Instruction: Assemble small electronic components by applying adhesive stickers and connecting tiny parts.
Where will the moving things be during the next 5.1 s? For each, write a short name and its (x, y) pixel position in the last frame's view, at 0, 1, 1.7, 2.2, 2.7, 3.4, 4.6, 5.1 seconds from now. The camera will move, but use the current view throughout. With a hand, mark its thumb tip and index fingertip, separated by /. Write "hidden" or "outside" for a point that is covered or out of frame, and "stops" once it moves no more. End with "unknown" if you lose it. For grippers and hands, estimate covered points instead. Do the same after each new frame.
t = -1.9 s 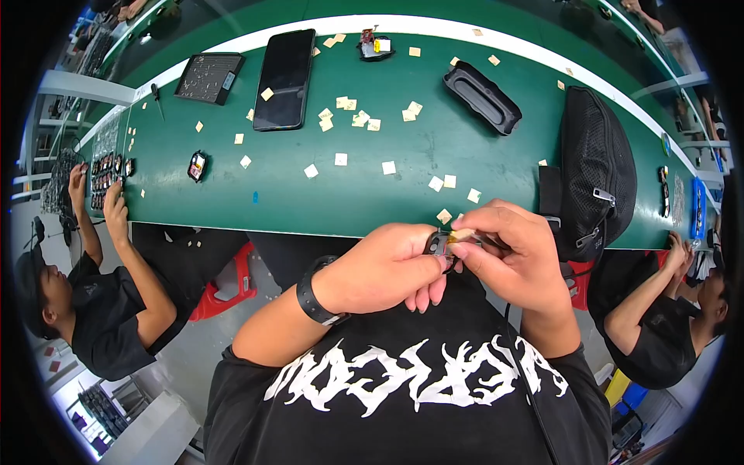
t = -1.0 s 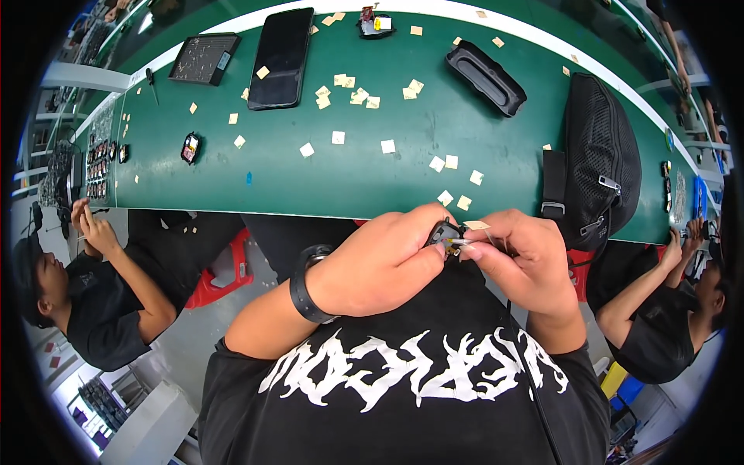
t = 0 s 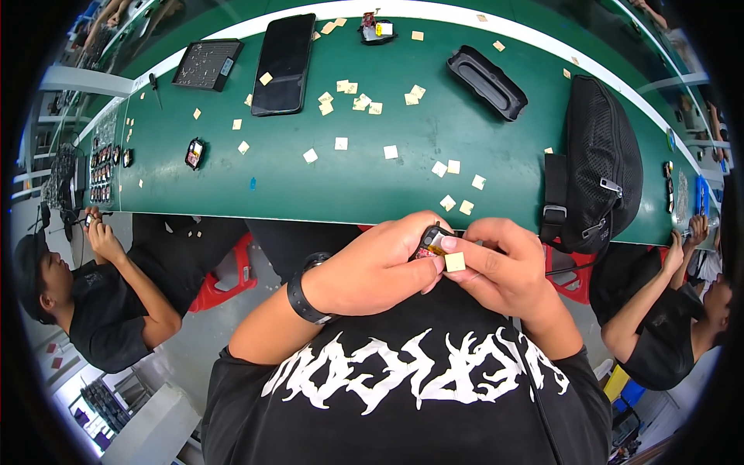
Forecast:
black watch casing with battery: (434, 242) (445, 262) (459, 257) (355, 207) (209, 166) stops
black watch casing with battery: hidden hidden hidden hidden (623, 163) (627, 163) (631, 172) (449, 187)
black watch casing with battery: hidden hidden hidden hidden (633, 157) hidden hidden (501, 145)
thin metal tweezers: (488, 245) (476, 280) (445, 319) (445, 270) hidden hidden hidden hidden
pale yellow sticker backing: (455, 262) (498, 300) (454, 274) (422, 255) hidden hidden hidden hidden
left hand: (436, 259)/(446, 251) (431, 275)/(453, 251) (428, 281)/(462, 240) (338, 213)/(357, 190) (197, 156)/(202, 167) (200, 153)/(191, 161) (368, 178)/(383, 158) (452, 194)/(453, 163)
right hand: (450, 269)/(449, 240) (468, 288)/(474, 268) (460, 296)/(449, 279) (459, 258)/(451, 238) (625, 178)/(644, 159) (624, 162)/(631, 157) (623, 171)/(635, 154) (476, 150)/(482, 138)

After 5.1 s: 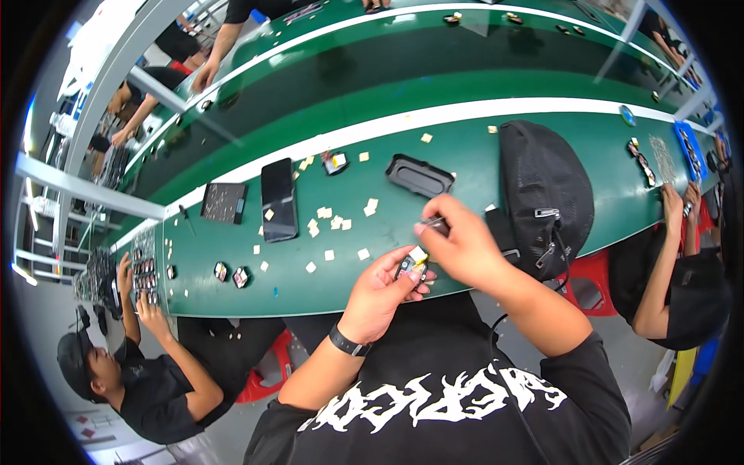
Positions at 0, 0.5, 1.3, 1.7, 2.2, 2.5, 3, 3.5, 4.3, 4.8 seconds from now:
black watch casing with battery: (413, 266) (367, 274) (369, 280) (387, 281) (387, 286) (392, 287) (397, 289) (404, 293) (395, 310) (373, 299)
black watch casing with battery: (437, 223) (430, 235) (421, 244) stops
thin metal tweezers: hidden (430, 266) (415, 283) (419, 277) (424, 282) (427, 285) (431, 289) hidden hidden hidden
pale yellow sticker backing: hidden hidden (374, 278) (390, 284) hidden hidden hidden (418, 280) (432, 323) hidden
left hand: (412, 272)/(414, 247) (372, 281)/(372, 255) (368, 290)/(371, 259) (381, 295)/(383, 263) (382, 293)/(390, 265) (388, 297)/(390, 266) (390, 301)/(396, 271) (391, 311)/(402, 273) (386, 324)/(402, 277) (374, 314)/(379, 274)
right hand: (420, 233)/(426, 222) (433, 261)/(423, 240) (400, 290)/(412, 292) (401, 287)/(416, 286) (414, 299)/(423, 284) (411, 290)/(412, 272) (413, 294)/(412, 286) (408, 296)/(420, 287) (426, 326)/(404, 304) (454, 256)/(454, 241)

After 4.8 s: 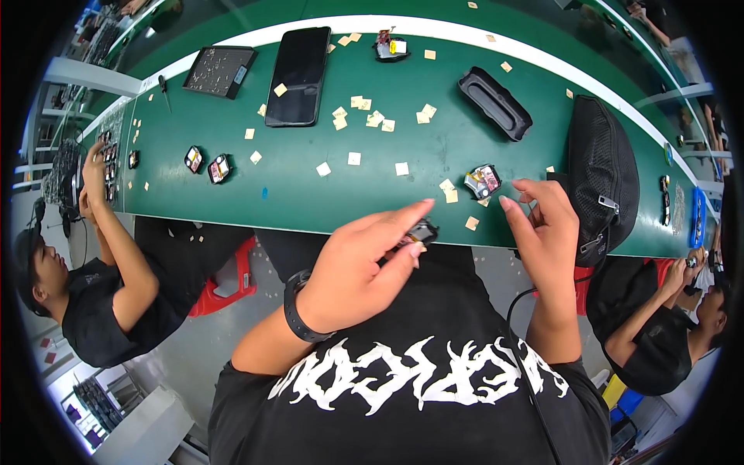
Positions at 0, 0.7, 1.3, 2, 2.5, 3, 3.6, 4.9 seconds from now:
black watch casing with battery: (420, 235) (412, 250) (397, 246) (234, 169) (234, 164) (234, 164) (234, 164) hidden
black watch casing with battery: (482, 180) (482, 180) (482, 180) (486, 180) (436, 242) (415, 218) (423, 215) (430, 222)
thin metal tweezers: hidden (423, 303) (405, 292) (507, 192) (473, 242) (461, 239) (482, 291) hidden
pale yellow sticker backing: hidden hidden hidden hidden (449, 237) (485, 197) stops
left hand: (408, 252)/(430, 202) (380, 275)/(419, 210) (384, 268)/(418, 220) (233, 178)/(230, 166) (424, 220)/(444, 200) (413, 222)/(419, 195) (412, 218)/(420, 200) (424, 227)/(425, 208)
right hand: (509, 207)/(516, 191) (429, 277)/(420, 261) (421, 272)/(409, 264) (482, 202)/(501, 168) (456, 261)/(447, 215) (475, 220)/(471, 260) (454, 243)/(458, 240) (456, 239)/(455, 227)

